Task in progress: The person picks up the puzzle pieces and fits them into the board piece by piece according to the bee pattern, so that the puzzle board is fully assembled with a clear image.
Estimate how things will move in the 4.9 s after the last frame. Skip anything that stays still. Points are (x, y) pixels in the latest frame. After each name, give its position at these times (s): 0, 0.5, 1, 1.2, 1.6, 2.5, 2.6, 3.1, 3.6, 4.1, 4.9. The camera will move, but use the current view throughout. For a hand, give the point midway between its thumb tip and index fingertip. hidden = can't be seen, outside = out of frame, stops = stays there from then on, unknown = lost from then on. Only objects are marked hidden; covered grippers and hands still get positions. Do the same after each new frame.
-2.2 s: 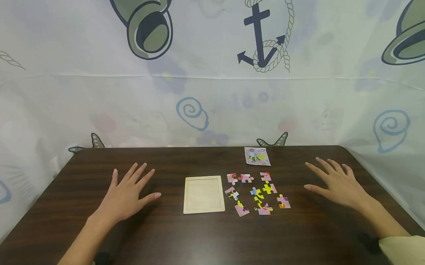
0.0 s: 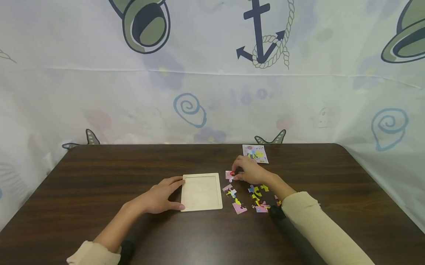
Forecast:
pink corner puzzle piece with red flower: (230, 175) (230, 173) (213, 176) (204, 180) (194, 184) (190, 183) stops
right hand: (228, 176) (228, 174) (211, 176) (203, 179) (193, 184) (188, 182) (188, 182) (188, 181) (212, 173) (239, 174) (241, 177)

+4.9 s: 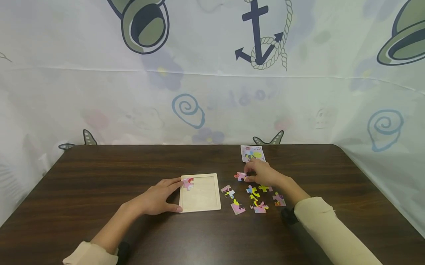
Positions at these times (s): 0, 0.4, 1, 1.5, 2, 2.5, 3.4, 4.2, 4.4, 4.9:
pink edge puzzle piece with red tab: (241, 176) (241, 176) (241, 176) (241, 175) (225, 173) (205, 179) (198, 182) stops
right hand: (240, 178) (240, 178) (240, 178) (240, 177) (224, 175) (204, 180) (197, 183) stops

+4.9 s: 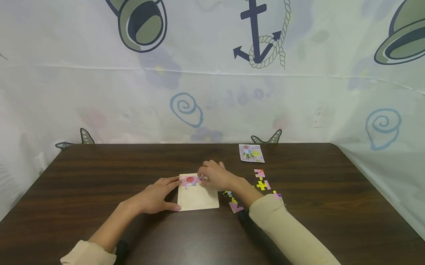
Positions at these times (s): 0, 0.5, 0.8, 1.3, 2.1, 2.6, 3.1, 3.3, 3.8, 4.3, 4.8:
pink corner puzzle piece with yellow tab: hidden hidden hidden hidden hidden (260, 175) (259, 174) (259, 173) (259, 173) (259, 173) (244, 167)
right hand: (194, 182) (193, 181) (193, 182) (196, 177) (244, 171) (257, 174) (257, 174) (257, 174) (257, 174) (257, 174) (241, 169)

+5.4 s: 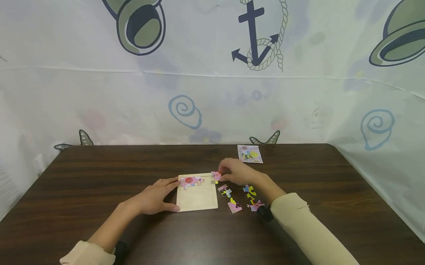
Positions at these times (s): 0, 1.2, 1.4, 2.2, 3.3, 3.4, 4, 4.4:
pink corner puzzle piece with yellow tab: (216, 176) (206, 180) stops
right hand: (214, 177) (204, 182) (203, 182) (202, 182) (205, 181) (206, 180) (219, 184) (222, 191)

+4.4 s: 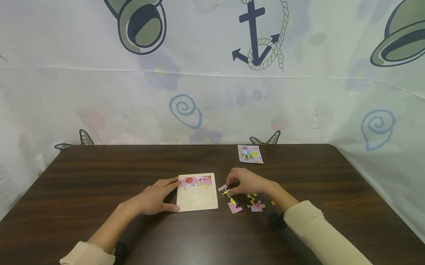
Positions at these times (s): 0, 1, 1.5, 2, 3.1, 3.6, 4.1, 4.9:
pink edge puzzle piece with bee wing and tail: (225, 190) (224, 192) (224, 191) (224, 191) (225, 190) (222, 185) (203, 189) (187, 191)
right hand: (222, 191) (221, 190) (221, 192) (221, 192) (223, 191) (220, 185) (202, 188) (186, 191)

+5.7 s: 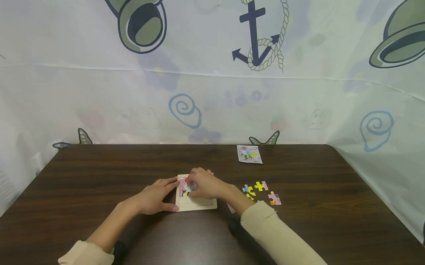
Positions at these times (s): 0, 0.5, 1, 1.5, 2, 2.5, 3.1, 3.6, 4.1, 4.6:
right hand: (183, 192) (183, 191) (189, 189) (208, 184) (236, 184) (246, 189) (247, 191) (247, 191) (248, 190) (247, 195)

